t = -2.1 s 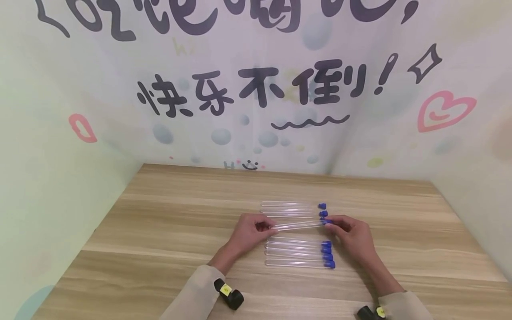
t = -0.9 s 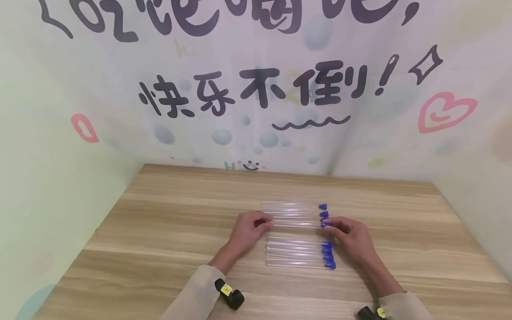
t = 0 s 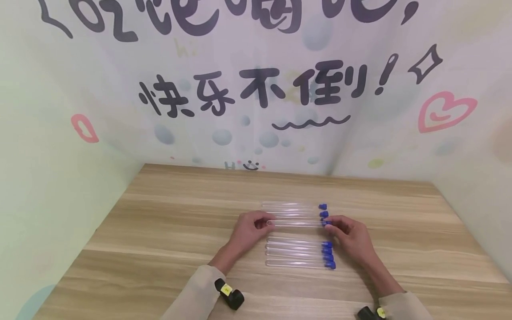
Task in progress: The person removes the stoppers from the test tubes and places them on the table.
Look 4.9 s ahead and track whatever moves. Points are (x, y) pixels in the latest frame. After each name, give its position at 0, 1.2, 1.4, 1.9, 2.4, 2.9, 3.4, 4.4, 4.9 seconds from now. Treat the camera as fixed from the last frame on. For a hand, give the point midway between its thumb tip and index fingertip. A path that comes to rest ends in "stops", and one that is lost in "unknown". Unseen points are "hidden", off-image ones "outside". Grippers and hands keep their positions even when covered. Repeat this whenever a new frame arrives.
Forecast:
right hand: (324, 224) (328, 220) (329, 220) (328, 222) (326, 223) (326, 223) (325, 224) (328, 220) (329, 237)

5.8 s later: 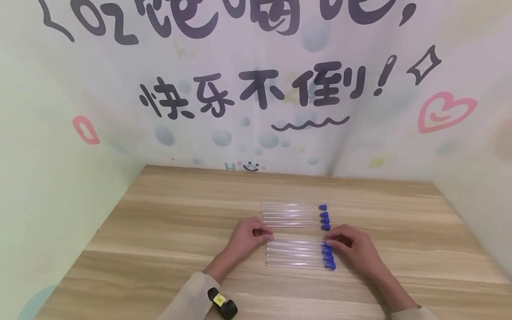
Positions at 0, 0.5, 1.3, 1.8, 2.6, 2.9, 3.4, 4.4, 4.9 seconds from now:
blue stopper: (326, 244) (325, 242) (326, 239) (329, 235) (329, 233) (329, 232) (328, 234) stops

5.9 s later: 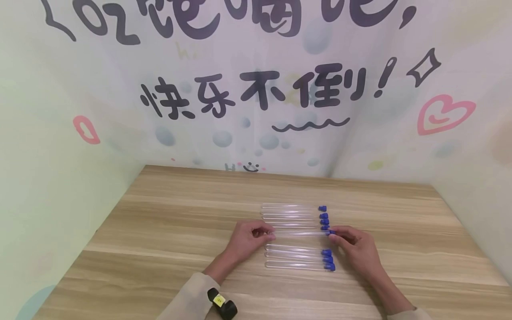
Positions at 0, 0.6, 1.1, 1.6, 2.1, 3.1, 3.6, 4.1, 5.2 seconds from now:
right hand: (328, 233) (327, 234) (329, 231) (330, 233) (328, 234) (328, 235) (328, 234) (329, 232) (328, 243)

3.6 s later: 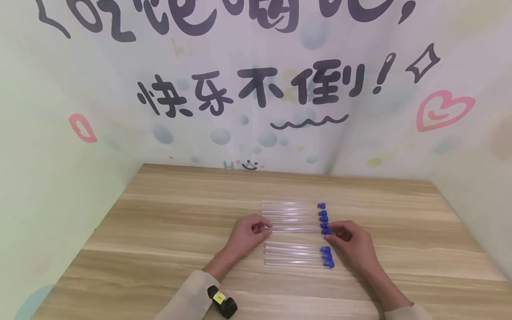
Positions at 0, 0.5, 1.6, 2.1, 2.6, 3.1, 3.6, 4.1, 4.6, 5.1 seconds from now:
blue stopper: (326, 250) (326, 250) (326, 250) (326, 250) (325, 250) (325, 249) (325, 248) (324, 243) (325, 241) (325, 238)
left hand: (270, 229) (272, 230) (267, 239) (266, 244) (266, 244) (267, 243) (267, 243) (267, 243) (267, 241) (266, 236)
right hand: (327, 232) (328, 230) (327, 241) (325, 244) (324, 244) (325, 244) (324, 243) (324, 242) (325, 242) (325, 238)

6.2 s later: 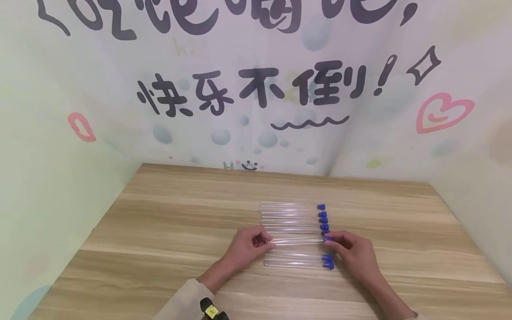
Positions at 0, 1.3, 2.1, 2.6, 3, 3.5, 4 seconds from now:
left hand: (272, 244) (268, 235) stops

